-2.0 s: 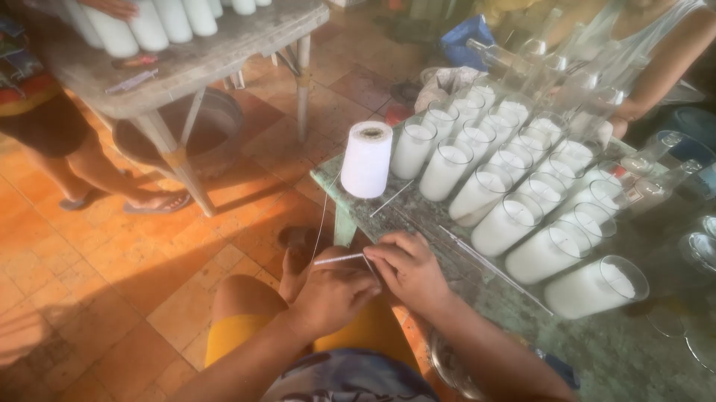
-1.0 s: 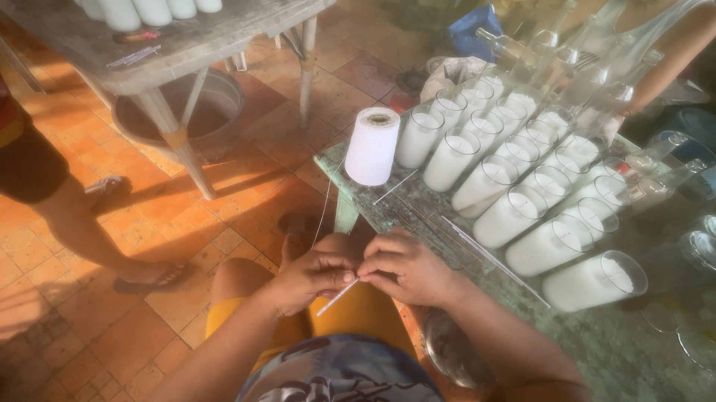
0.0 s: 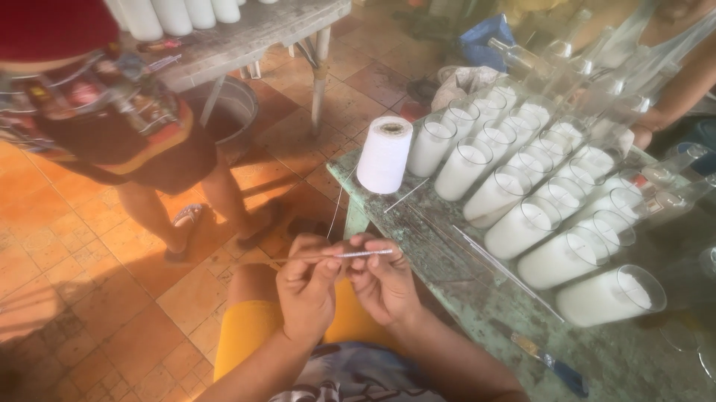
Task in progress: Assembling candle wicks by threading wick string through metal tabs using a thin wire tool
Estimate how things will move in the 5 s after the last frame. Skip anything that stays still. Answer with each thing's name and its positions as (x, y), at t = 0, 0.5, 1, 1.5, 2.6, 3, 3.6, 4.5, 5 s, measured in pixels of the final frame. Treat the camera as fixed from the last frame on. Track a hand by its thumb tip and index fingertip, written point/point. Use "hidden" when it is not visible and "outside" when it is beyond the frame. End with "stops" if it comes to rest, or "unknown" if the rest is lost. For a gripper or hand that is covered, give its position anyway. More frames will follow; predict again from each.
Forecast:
thin stick partly wrapped in white thread: (319, 257) (292, 306) (294, 310) (291, 314) (304, 317) (307, 315) (307, 314) (317, 306) (312, 300)
left hand: (335, 259)/(339, 253) (340, 281)/(341, 272) (340, 280)/(341, 272) (341, 283)/(342, 277) (344, 286)/(343, 278) (349, 283)/(344, 274) (346, 284)/(346, 277) (347, 285)/(348, 277) (343, 277)/(345, 269)
right hand: (370, 261)/(372, 246) (385, 260)/(383, 257) (377, 266)/(377, 244) (385, 259)/(378, 262) (389, 257)/(380, 256) (386, 259)/(380, 238) (391, 256)/(386, 249) (393, 256)/(385, 260) (389, 252)/(383, 253)

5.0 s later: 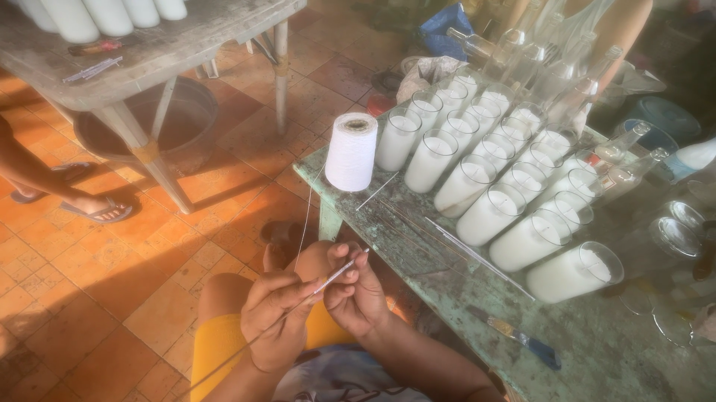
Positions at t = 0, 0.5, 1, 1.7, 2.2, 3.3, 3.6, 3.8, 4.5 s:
thin stick partly wrapped in white thread: (284, 317) (284, 316) (269, 303) (272, 303) (273, 303) (284, 308) (284, 310) (280, 312) (284, 302)
right hand: (362, 256)/(356, 258) (362, 255)/(357, 251) (362, 253)/(357, 239) (360, 256)/(358, 248) (355, 256)/(352, 234) (372, 255)/(356, 247) (365, 254)/(361, 256) (372, 256)/(363, 257) (358, 251)/(349, 228)

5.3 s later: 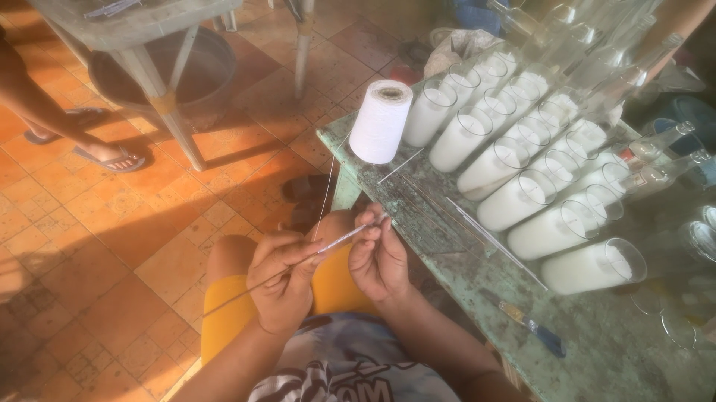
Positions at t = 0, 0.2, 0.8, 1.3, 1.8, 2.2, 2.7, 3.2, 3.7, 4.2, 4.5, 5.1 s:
thin stick partly wrapped in white thread: (295, 265) (291, 262) (301, 253) (296, 249) (291, 253) (300, 255) (299, 253) (307, 258) (312, 253) (311, 257) (309, 253) (307, 253)
left hand: (318, 252)/(319, 244) (311, 250)/(314, 242) (326, 243)/(328, 235) (317, 240)/(322, 229) (318, 246)/(320, 239) (319, 247)/(326, 241) (319, 247)/(324, 238) (323, 251)/(325, 241) (328, 248)/(331, 240) (327, 249)/(335, 241) (322, 250)/(328, 242) (320, 249)/(325, 240)
right hand: (386, 220)/(375, 208) (378, 221)/(376, 208) (392, 218)/(387, 219) (381, 218)/(378, 206) (382, 222)/(379, 216) (380, 228)/(375, 202) (386, 218)/(383, 210) (393, 223)/(386, 217) (394, 221)/(387, 219) (401, 217)/(389, 215) (394, 218)/(391, 210) (392, 218)/(383, 217)

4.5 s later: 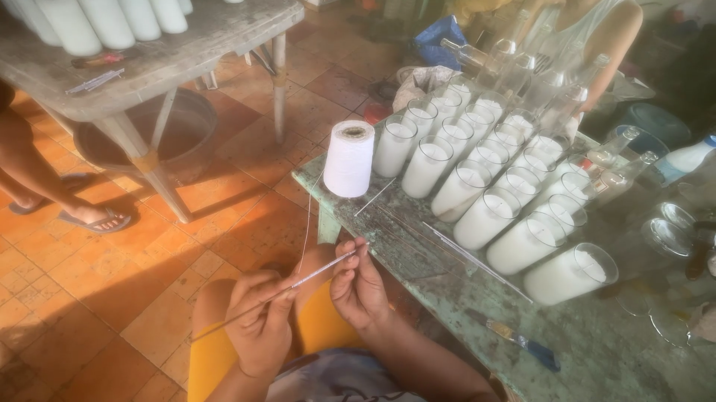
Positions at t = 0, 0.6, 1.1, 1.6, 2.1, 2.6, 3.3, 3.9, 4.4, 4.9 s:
thin stick partly wrapped in white thread: (280, 293) (278, 292) (277, 294) (259, 290) (266, 291) (264, 292) (259, 298) (262, 294) stops
thin bare brown stick: hidden hidden hidden hidden (414, 232) (413, 212) (448, 180) (440, 204) (431, 215) (429, 217)
left hand: (289, 287)/(294, 279) (287, 287)/(291, 277) (286, 288)/(289, 278) (266, 285)/(271, 279) (275, 285)/(280, 280) (272, 284)/(278, 281) (270, 291)/(272, 287) (273, 287)/(275, 283) stops
right hand: (364, 248)/(360, 241) (362, 248)/(353, 249) (354, 250)/(350, 249) (385, 220)/(383, 212) (412, 229)/(410, 223) (419, 209)/(410, 206) (447, 180)/(444, 171) (444, 193)/(444, 168) (438, 213)/(423, 208) (437, 204)/(428, 206)

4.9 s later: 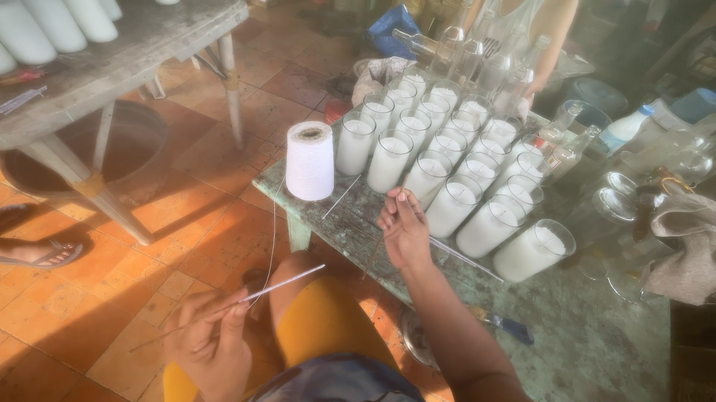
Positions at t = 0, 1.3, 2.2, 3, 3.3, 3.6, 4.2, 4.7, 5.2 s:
thin stick partly wrapped in white thread: (229, 306) (227, 306) (230, 306) (229, 306) (234, 299) (275, 267) (271, 271) (274, 257) (270, 246)
thin bare brown stick: (394, 208) (383, 210) (397, 217) (394, 223) (364, 238) (328, 277) (313, 280) (312, 271) (317, 264)
left hand: (241, 299)/(242, 293) (237, 300)/(239, 294) (239, 300)/(242, 296) (241, 298)/(239, 292) (254, 298)/(255, 291) (288, 277)/(289, 275) (277, 274)/(270, 280) (278, 261)/(274, 263) (274, 251)/(273, 259)
right hand: (399, 194)/(392, 196) (378, 205)/(380, 208) (377, 209)/(380, 208) (377, 218)/(377, 217) (354, 233)/(350, 237) (309, 272)/(311, 276) (289, 276)/(287, 282) (292, 263)/(287, 265) (295, 262)/(296, 266)

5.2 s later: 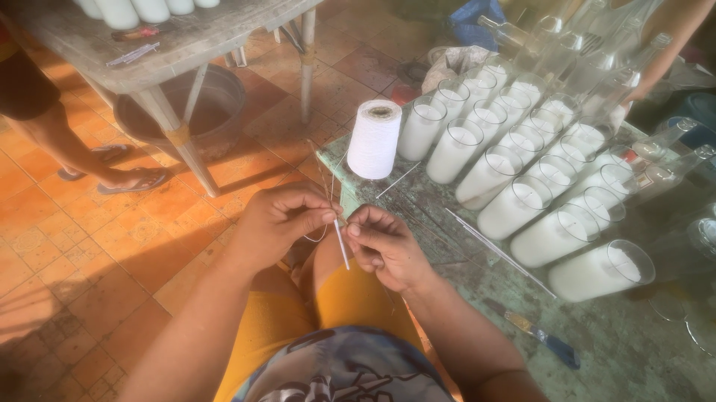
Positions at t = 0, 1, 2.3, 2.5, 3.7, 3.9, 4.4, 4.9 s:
thin stick partly wrapped in white thread: (332, 208) (333, 206) (345, 199) (343, 204) (324, 226) (306, 229) (300, 232) (297, 234)
thin bare brown stick: (369, 236) (374, 237) (382, 229) (390, 228) (434, 186) (444, 180) (465, 197) (473, 189)
left hand: (335, 213)/(332, 221) (339, 210)/(332, 216) (347, 207)/(345, 205) (345, 210)/(344, 209) (331, 230)/(331, 227) (307, 234)/(309, 227) (304, 238)/(301, 235) (297, 237)/(296, 232)
right hand: (349, 230)/(349, 234) (351, 220)/(345, 219) (361, 214)/(357, 217) (366, 215)/(360, 213) (431, 173)/(427, 173) (445, 169)/(446, 174) (467, 186)/(463, 188) (462, 177)/(459, 172)

